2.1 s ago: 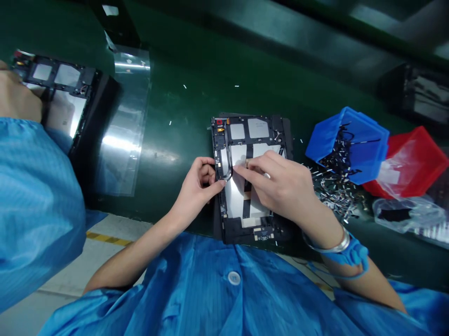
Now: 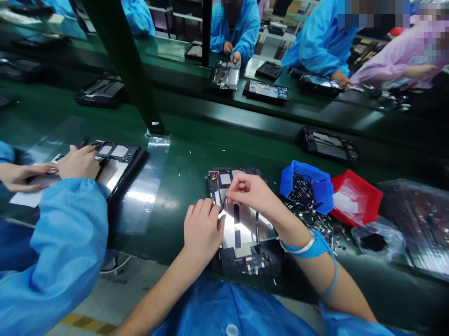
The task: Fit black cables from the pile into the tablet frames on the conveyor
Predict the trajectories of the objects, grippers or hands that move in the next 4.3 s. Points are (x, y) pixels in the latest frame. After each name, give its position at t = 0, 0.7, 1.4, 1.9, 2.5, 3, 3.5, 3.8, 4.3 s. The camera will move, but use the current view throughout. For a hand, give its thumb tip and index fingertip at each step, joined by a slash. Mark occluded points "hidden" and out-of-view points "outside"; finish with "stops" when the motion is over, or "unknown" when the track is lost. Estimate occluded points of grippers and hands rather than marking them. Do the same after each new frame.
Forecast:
thin black cable: (224, 203) (236, 209) (253, 205) (262, 217) (244, 231) (221, 210) stops
left hand: (220, 211)/(220, 214) (239, 211)/(238, 209) (254, 212)/(253, 212) (256, 223)/(267, 217) (241, 229)/(257, 210) (198, 234)/(212, 218) (201, 232)/(215, 217) stops
right hand: (225, 195)/(230, 194) (248, 205)/(235, 203) (279, 203)/(267, 200) (269, 214)/(263, 217) (243, 228)/(245, 231) (213, 207)/(226, 208) (222, 204)/(227, 208) stops

